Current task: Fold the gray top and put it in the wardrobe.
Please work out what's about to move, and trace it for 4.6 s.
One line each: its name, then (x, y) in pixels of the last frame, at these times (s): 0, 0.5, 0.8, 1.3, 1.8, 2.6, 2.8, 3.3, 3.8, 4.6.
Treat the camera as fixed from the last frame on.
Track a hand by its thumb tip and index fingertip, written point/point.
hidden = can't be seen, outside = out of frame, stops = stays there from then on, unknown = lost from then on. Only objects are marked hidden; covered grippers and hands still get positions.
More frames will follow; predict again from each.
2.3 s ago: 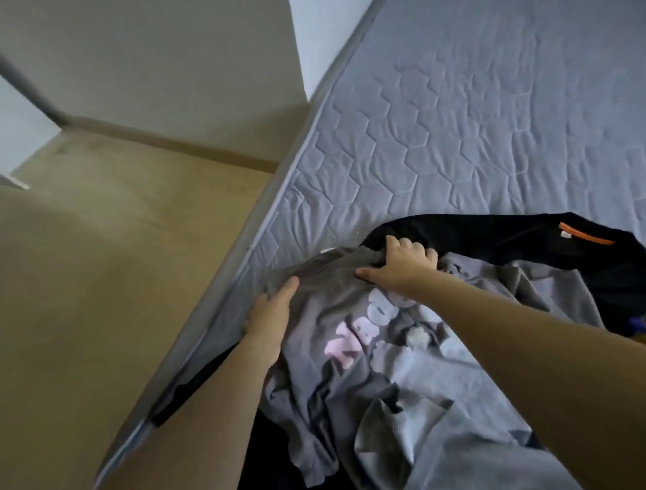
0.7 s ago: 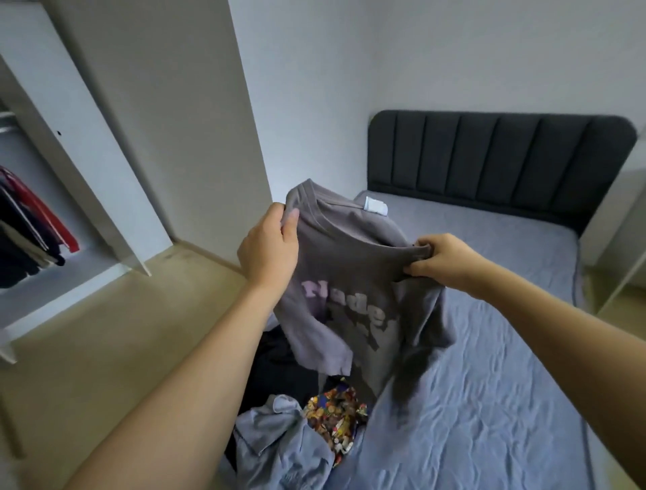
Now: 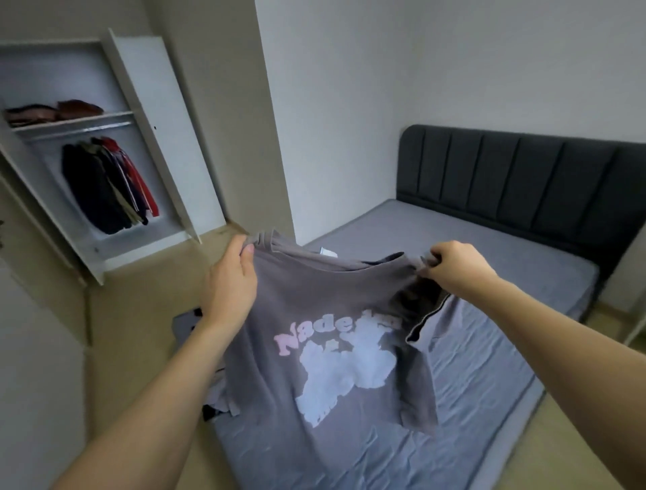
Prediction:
dark gray printed T-shirt: (338, 359) outside (505, 464) (413, 405) (388, 426) (399, 443) (403, 448) (414, 444) (415, 440) (409, 444)
left hand: (246, 246)/(251, 245) (375, 288)/(382, 306) (378, 317)/(374, 330) (336, 379)/(324, 379) (332, 405)/(329, 412) (314, 477)/(318, 482) outside (364, 418)/(351, 419) (381, 436)/(365, 430) (375, 424)/(361, 417)
right hand: (426, 268)/(437, 271) (631, 293)/(614, 291) (577, 281)/(569, 278) (441, 319)/(440, 313) (374, 361)/(377, 358) (373, 426)/(364, 410) (375, 430)/(367, 413) (411, 417)/(405, 398) (435, 368)/(437, 363) (391, 388)/(385, 375)

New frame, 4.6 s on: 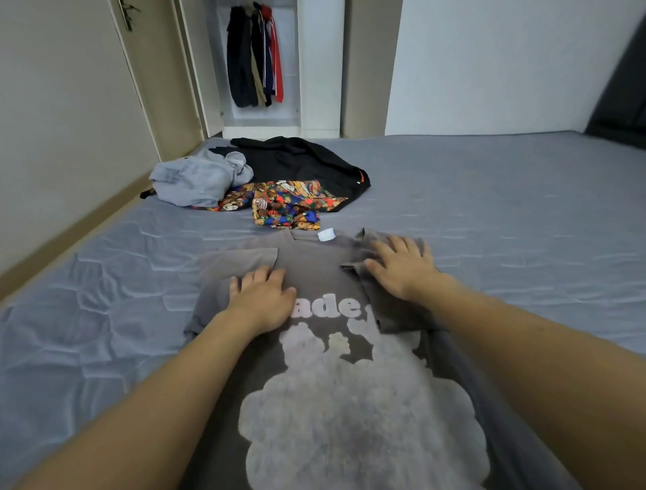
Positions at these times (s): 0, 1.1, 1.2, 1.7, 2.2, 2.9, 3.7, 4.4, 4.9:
dark gray printed T-shirt: (343, 374) (324, 341) (323, 344) (337, 358) (348, 411) (372, 437) (361, 398) (346, 347) (348, 331)
left hand: (292, 284)/(283, 268) (263, 273)/(263, 268) (289, 253)/(290, 246) (288, 266)/(271, 249) outside/(368, 402) (337, 364)/(332, 372) (264, 331)/(265, 337) (223, 278)/(225, 274) (261, 251)/(242, 249)
right hand: (366, 256)/(374, 240) (391, 257)/(387, 257) (372, 240)/(372, 231) (384, 262)/(396, 245) (395, 350)/(402, 320) (465, 391)/(491, 342) outside/(336, 438) (469, 326)/(469, 312) (432, 278)/(433, 252)

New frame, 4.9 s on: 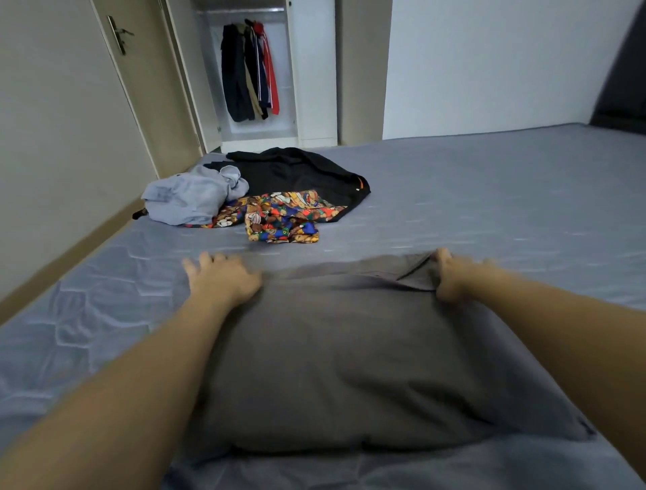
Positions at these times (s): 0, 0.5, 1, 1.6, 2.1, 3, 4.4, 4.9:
dark gray printed T-shirt: (353, 354) (342, 356) (353, 342) (290, 369) (286, 369) outside (311, 400) (150, 159)
left hand: (254, 270)/(235, 268) (250, 255)/(223, 256) (189, 381)/(184, 411) (190, 361)/(174, 392) (171, 354)/(168, 374) unknown
right hand: (443, 289)/(442, 261) (421, 245)/(428, 236) (284, 300)/(294, 276) (197, 298)/(213, 282) (192, 275)/(219, 271) outside (267, 270)/(287, 270) (232, 39)/(251, 88)

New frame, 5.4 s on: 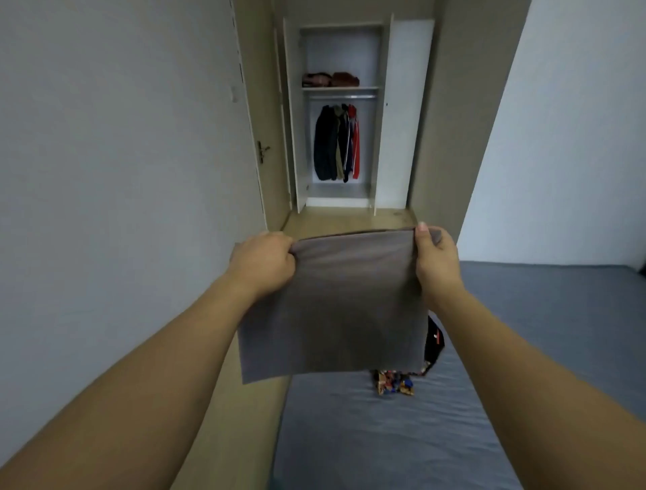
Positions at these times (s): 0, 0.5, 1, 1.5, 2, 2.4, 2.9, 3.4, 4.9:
dark gray printed T-shirt: (338, 303) (191, 188) (239, 138) (270, 108) (303, 92) (313, 82) (335, 59) (345, 60) (346, 68)
left hand: (285, 253)/(289, 254) (181, 134)/(171, 149) (234, 108)/(227, 117) (267, 89)/(263, 95) (298, 81)/(297, 81) (306, 69)/(304, 72) (325, 50)/(324, 48) (337, 48)/(336, 46) (372, 72)/(375, 68)
right hand: (421, 222)/(412, 235) (318, 130)/(300, 152) (310, 111)/(300, 125) (315, 87)/(311, 97) (333, 75)/(331, 79) (334, 72)/(333, 69) (351, 48)/(350, 45) (360, 45)/(360, 45) (374, 73)/(379, 68)

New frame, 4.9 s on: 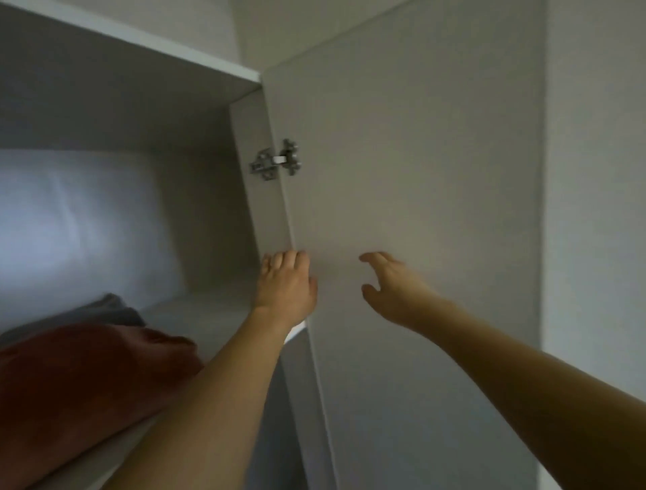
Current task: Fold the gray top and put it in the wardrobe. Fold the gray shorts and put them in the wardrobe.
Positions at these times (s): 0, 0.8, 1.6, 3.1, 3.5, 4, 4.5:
left hand: (313, 279)/(303, 256) outside unknown

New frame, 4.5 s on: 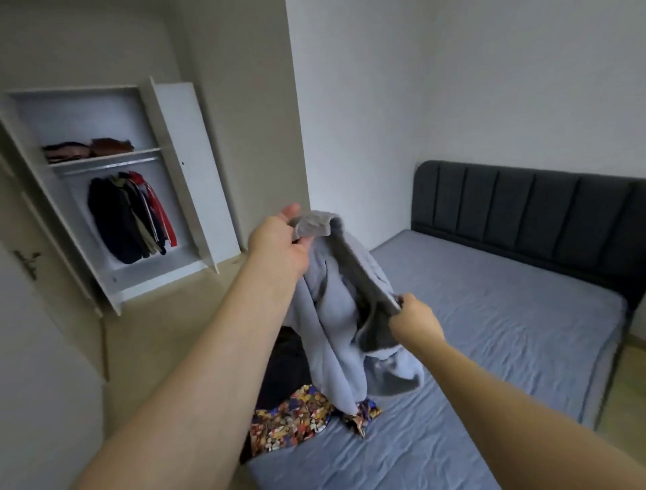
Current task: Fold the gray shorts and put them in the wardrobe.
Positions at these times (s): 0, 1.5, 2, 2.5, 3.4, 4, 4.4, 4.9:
light gray shorts: (343, 308) hidden (420, 488) (400, 475) outside outside (385, 444) (483, 480)

